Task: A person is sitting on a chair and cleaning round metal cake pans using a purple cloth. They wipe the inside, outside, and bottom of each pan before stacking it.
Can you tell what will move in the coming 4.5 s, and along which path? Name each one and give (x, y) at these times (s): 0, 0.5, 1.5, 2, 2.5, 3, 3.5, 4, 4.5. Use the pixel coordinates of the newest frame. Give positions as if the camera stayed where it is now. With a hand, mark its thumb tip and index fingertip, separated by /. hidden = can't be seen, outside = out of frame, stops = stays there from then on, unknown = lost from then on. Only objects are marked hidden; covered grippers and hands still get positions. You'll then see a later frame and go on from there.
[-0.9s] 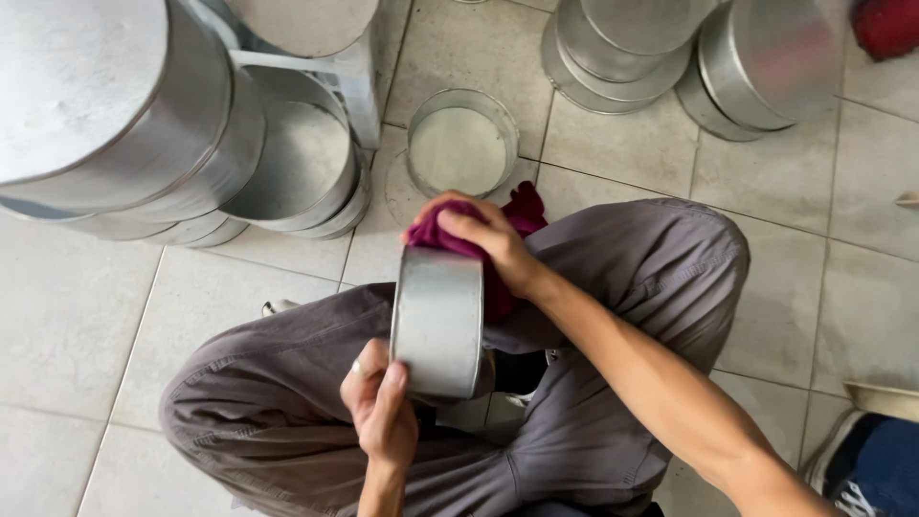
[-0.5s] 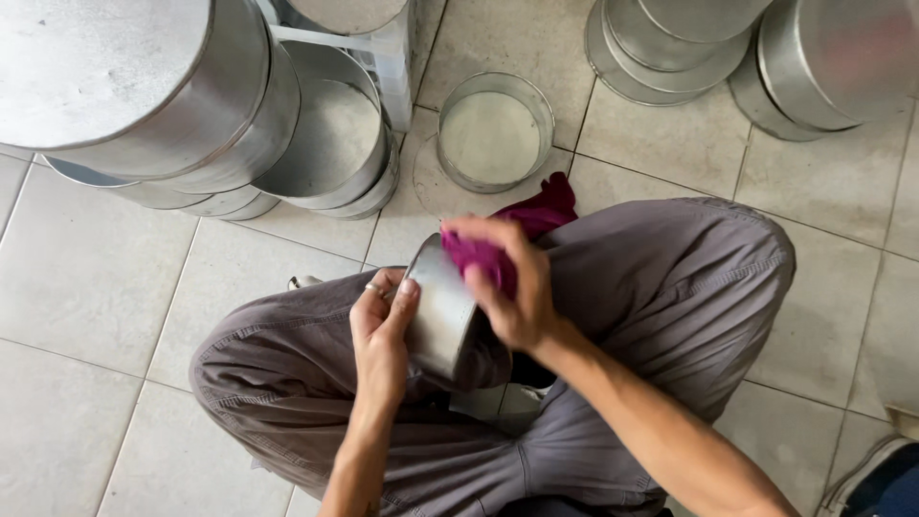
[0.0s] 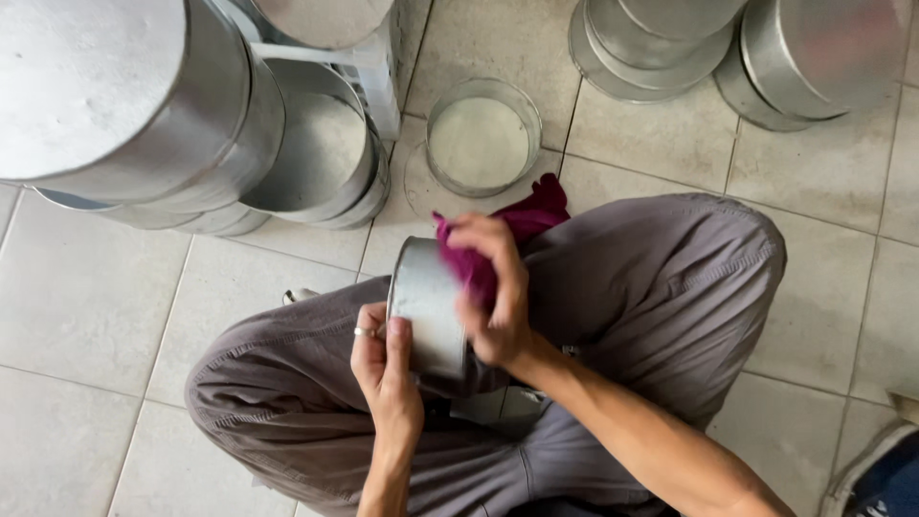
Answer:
small round metal cake pan: (431, 309) (403, 310) (413, 347) (409, 291) (364, 295) (379, 311) outside outside (12, 28)
purple cloth: (488, 247) (477, 244) (496, 248) (520, 268) (462, 322) (442, 345) (501, 290) (496, 272) (496, 275)
left hand: (394, 326)/(406, 336) (363, 345)/(374, 339) (327, 363)/(333, 387) (312, 313)/(351, 291) (351, 411)/(250, 291) (420, 448)/(280, 294) outside outside outside
right hand: (469, 292)/(454, 250) (434, 290)/(420, 257) (455, 230)/(430, 252) (480, 274)/(479, 240) (388, 419)/(361, 398) (409, 447)/(376, 394) (543, 287)/(510, 240) (507, 241)/(487, 208) (497, 251)/(472, 219)

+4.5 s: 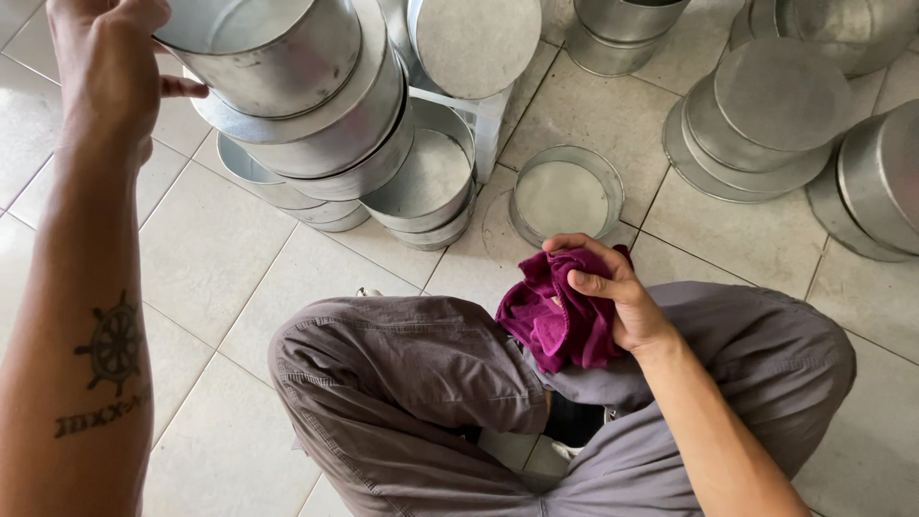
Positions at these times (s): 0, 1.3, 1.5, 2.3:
small round metal cake pan: (261, 46) (392, 48) (392, 48) hidden
purple cloth: (563, 309) (614, 262) (681, 250) (720, 241)
round metal cake pan: (770, 103) (770, 103) (770, 103) (751, 130)
left hand: (160, 32)/outside (581, 48)/(593, 5) (664, 109)/(671, 77) (708, 117)/(692, 91)
right hand: (569, 287)/(551, 256) (583, 271)/(563, 250) (669, 244)/(650, 218) (793, 178)/(828, 157)

